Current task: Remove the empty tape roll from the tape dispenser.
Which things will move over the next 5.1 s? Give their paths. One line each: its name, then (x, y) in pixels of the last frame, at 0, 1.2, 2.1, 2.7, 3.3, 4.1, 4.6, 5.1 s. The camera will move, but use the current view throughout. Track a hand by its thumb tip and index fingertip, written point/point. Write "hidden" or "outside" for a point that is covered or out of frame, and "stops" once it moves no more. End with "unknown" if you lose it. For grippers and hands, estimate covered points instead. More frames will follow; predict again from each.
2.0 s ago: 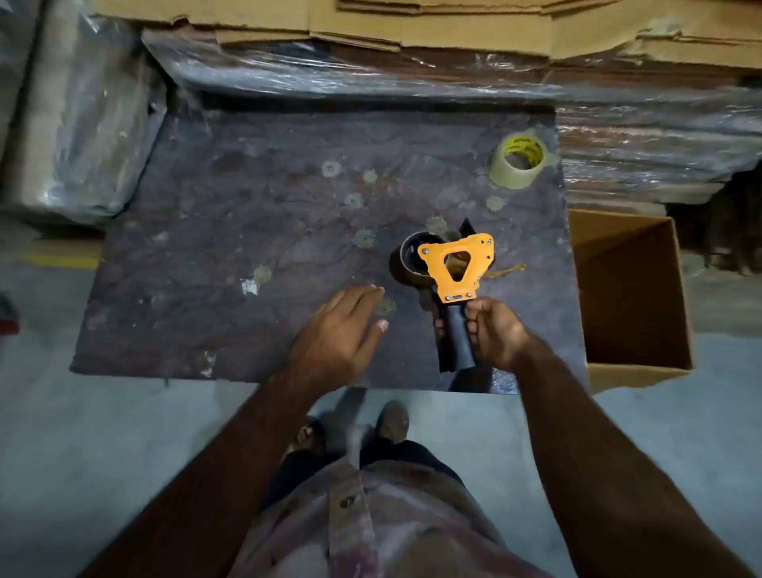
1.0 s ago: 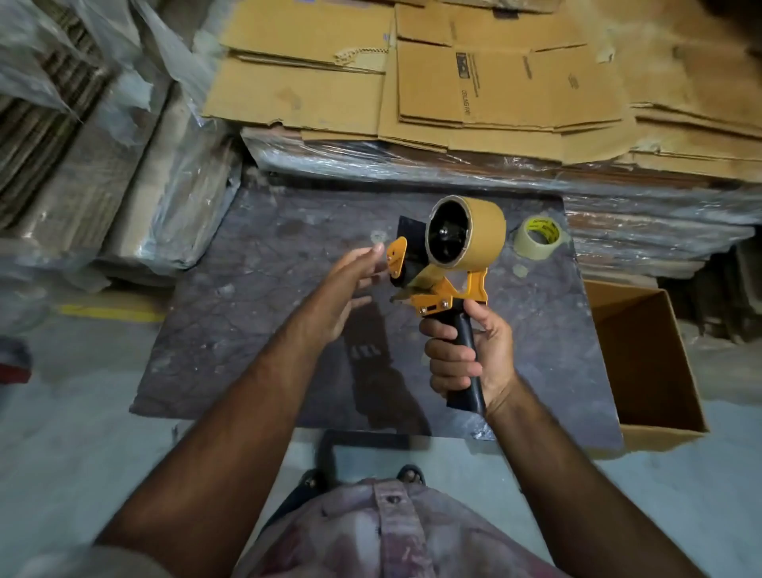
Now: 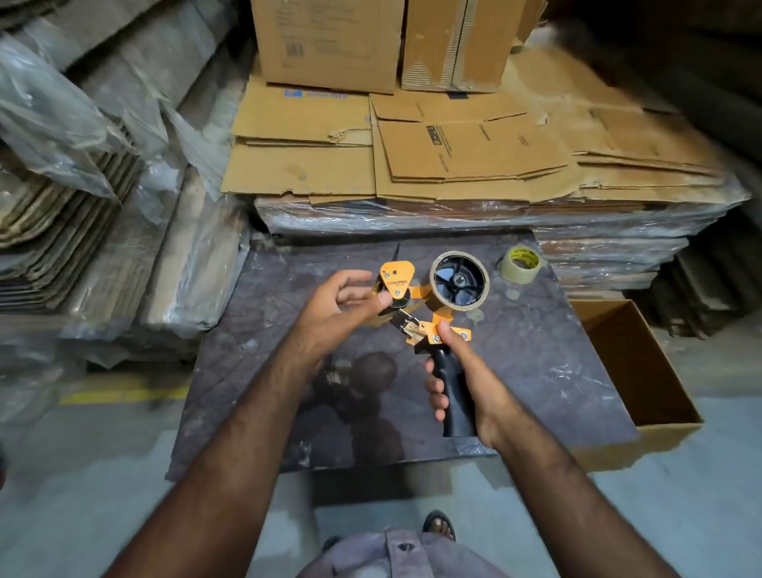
orange tape dispenser with black handle: (433, 329) (482, 317) (484, 321) (490, 327) (481, 323) (466, 326) (477, 326) (476, 356)
nearly empty brown tape roll: (458, 282) (500, 270) (498, 281) (511, 283) (507, 270) (482, 263) (495, 278) (485, 325)
left hand: (390, 299)/(377, 280) (421, 284)/(416, 281) (409, 265)/(412, 264) (467, 318)/(455, 302) (441, 332)/(435, 328) (458, 304)/(507, 284) (471, 304)/(517, 273) (424, 357)/(427, 322)
right hand: (439, 322)/(430, 369) (484, 360)/(472, 353) (483, 355)/(493, 363) (482, 354)/(493, 364) (474, 350)/(483, 359) (462, 357)/(464, 362) (475, 358)/(478, 363) (475, 376)/(482, 382)

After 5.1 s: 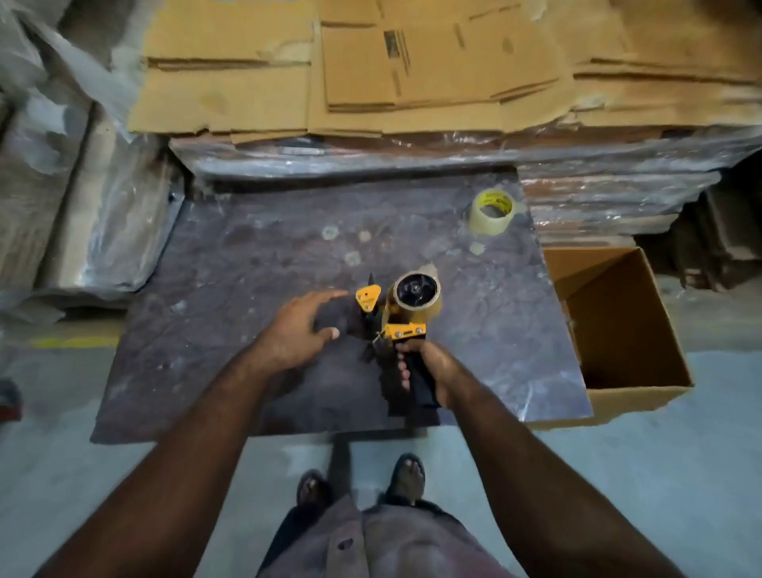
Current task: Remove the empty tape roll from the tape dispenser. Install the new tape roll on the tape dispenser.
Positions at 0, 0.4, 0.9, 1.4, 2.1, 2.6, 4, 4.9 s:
orange tape dispenser with black handle: (404, 331) (386, 333) (385, 341) (389, 341) (386, 337) stops
nearly empty brown tape roll: (416, 296) (404, 298) (401, 306) (408, 308) (412, 310) (407, 282) (424, 218) (424, 218)
clear tape roll with yellow core: (492, 212) (492, 212) (492, 212) (492, 212) (492, 212) (492, 212) (490, 217) (337, 248)
left hand: (334, 335)/(343, 294) (321, 362)/(323, 335) (388, 295)/(385, 276) (401, 292)/(393, 291) (401, 292)/(393, 276) (408, 257)/(388, 259) (423, 212)/(421, 226) (307, 210)/(308, 213)
right hand: (401, 353)/(403, 362) (377, 352)/(381, 368) (410, 302)/(426, 294) (410, 313)/(417, 301) (410, 311)/(432, 311) (405, 284)/(436, 273) (487, 233)/(482, 221) (319, 260)/(332, 256)

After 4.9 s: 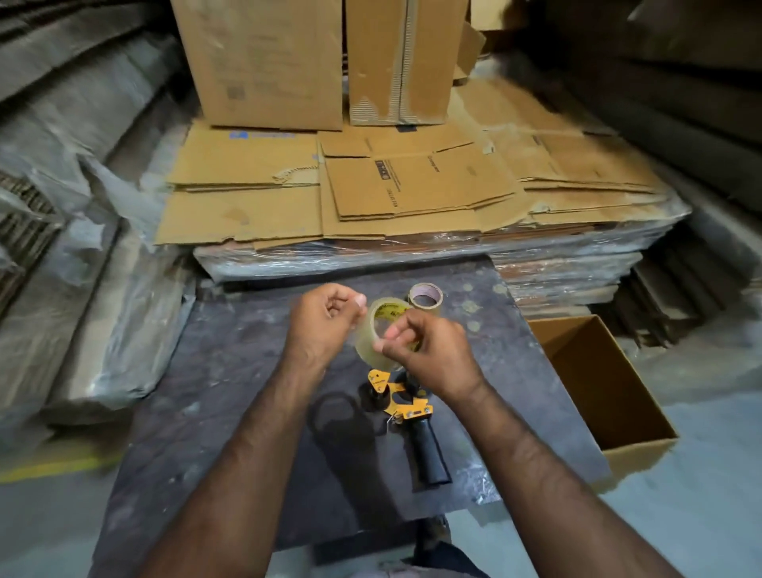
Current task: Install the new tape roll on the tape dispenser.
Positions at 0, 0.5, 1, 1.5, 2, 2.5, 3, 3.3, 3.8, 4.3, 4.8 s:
clear tape roll with yellow core: (386, 331) (406, 358) (409, 347) (439, 344) (426, 355) (428, 361) (423, 360) (421, 364) (418, 368) (424, 370) (424, 371)
left hand: (361, 301)/(364, 303) (375, 308)/(388, 327) (393, 359)/(384, 332) (397, 355)/(391, 352) (436, 378)/(403, 344) (432, 379)/(405, 339) (424, 379)/(401, 338) (420, 385)/(399, 343) (412, 389)/(398, 349) (417, 386)/(407, 347) (368, 404)/(373, 364)
right hand: (379, 342)/(388, 338) (407, 347)/(417, 343) (408, 368)/(423, 363) (441, 379)/(454, 353) (427, 384)/(434, 350) (436, 388)/(430, 338) (432, 387)/(427, 336) (432, 391)/(425, 337) (423, 390)/(422, 341) (428, 397)/(430, 347) (451, 395)/(441, 421)

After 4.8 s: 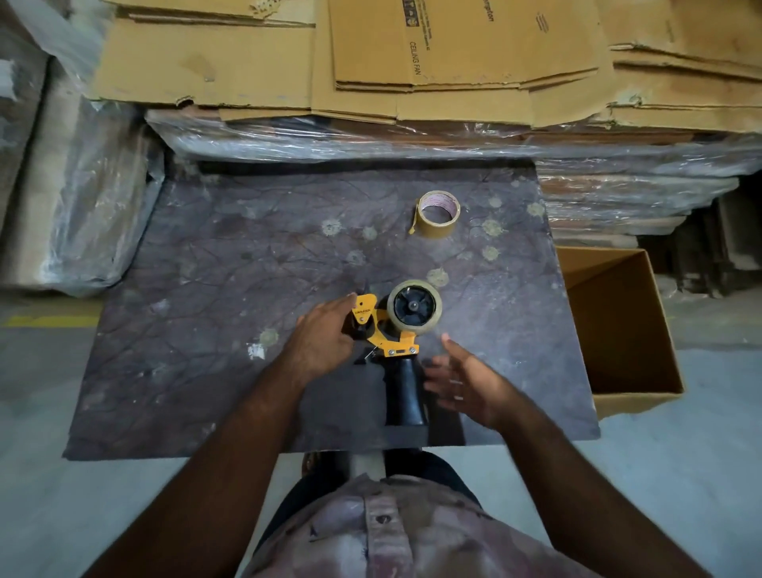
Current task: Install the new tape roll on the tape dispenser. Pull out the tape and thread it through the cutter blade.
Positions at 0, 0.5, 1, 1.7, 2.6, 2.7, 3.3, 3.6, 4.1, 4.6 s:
orange tape dispenser with black handle: (394, 343) (392, 346) (360, 353) (380, 353) (494, 354) (493, 355) (492, 365) (486, 367) (491, 373) (502, 364)
clear tape roll with yellow core: (414, 306) (410, 309) (391, 304) (400, 296) (509, 298) (509, 296) (509, 302) (501, 302) (512, 314) (520, 312)
left hand: (340, 338)/(354, 291) (285, 417)/(303, 363) (312, 365)/(339, 305) (367, 312)/(357, 288) (482, 326)/(459, 287) (475, 319)/(458, 299) (458, 320)/(457, 323) (483, 343)/(455, 333) (446, 341)/(446, 344) (419, 353)/(410, 349)
right hand: (438, 340)/(424, 361) (408, 362)/(379, 371) (357, 366)/(350, 377) (361, 379)/(360, 389) (467, 383)/(484, 400) (467, 383)/(483, 401) (469, 391)/(484, 407) (467, 395)/(474, 407) (465, 403)/(482, 420) (481, 389)/(489, 405)

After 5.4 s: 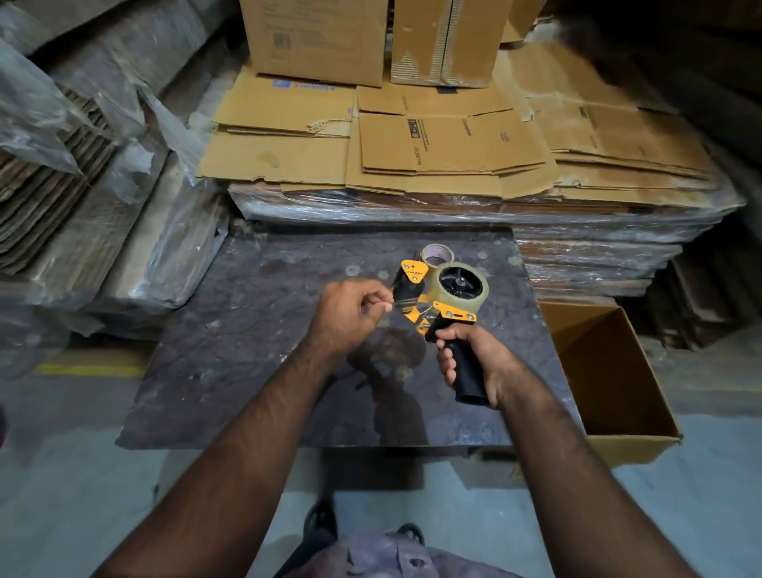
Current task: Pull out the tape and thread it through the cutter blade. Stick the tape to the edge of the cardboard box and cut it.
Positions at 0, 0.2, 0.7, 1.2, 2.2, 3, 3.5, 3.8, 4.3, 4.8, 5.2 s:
orange tape dispenser with black handle: (444, 313) (438, 311) (422, 310) (414, 306) (417, 300) (452, 334) (452, 349) (457, 360) (474, 362) (511, 367) (512, 373)
clear tape roll with yellow core: (458, 287) (452, 283) (431, 275) (421, 273) (424, 267) (472, 291) (410, 350) (417, 372) (428, 370) (525, 320) (530, 326)
left hand: (384, 307)/(388, 306) (359, 298)/(363, 298) (363, 253)/(368, 252) (366, 258)/(368, 252) (385, 294)/(377, 256) (372, 272)/(381, 289) (427, 287)/(430, 318) (463, 341)/(427, 350) (455, 314)/(447, 343) (431, 327)/(431, 377) (452, 344)/(454, 386)
right hand: (435, 341)/(440, 348) (429, 339)/(434, 344) (418, 336)/(424, 343) (407, 335)/(414, 343) (405, 327)/(412, 335) (444, 346)/(440, 364) (465, 384)/(485, 366) (470, 392)/(489, 374) (484, 397)/(498, 382) (502, 390)/(504, 399) (509, 399)/(511, 408)

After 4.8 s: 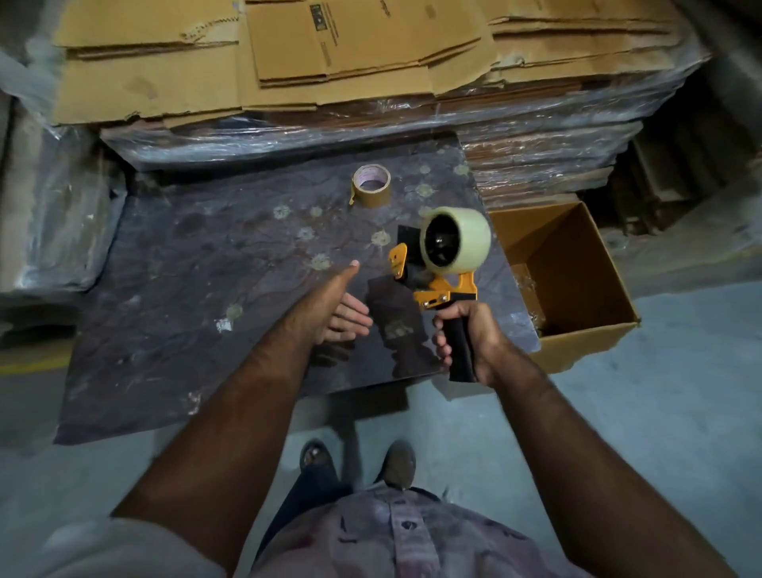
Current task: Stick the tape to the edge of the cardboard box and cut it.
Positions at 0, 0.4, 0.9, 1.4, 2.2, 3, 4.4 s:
orange tape dispenser with black handle: (445, 294) (445, 301) (486, 330) (508, 382) (507, 402) (542, 427) (419, 238)
clear tape roll with yellow core: (455, 240) (460, 245) (509, 280) (508, 362) (504, 383) (562, 379) (386, 215)
left hand: (357, 265)/(369, 318) (388, 278)/(395, 322) (423, 291)/(434, 287) (481, 312)/(470, 311) (473, 328)/(474, 323) (477, 331)/(477, 324) (237, 282)/(252, 290)
right hand: (439, 320)/(440, 330) (445, 328)/(446, 338) (476, 351)/(487, 363) (509, 416)/(514, 429) (508, 427)/(512, 444) (530, 456)/(549, 464) (405, 270)/(425, 272)

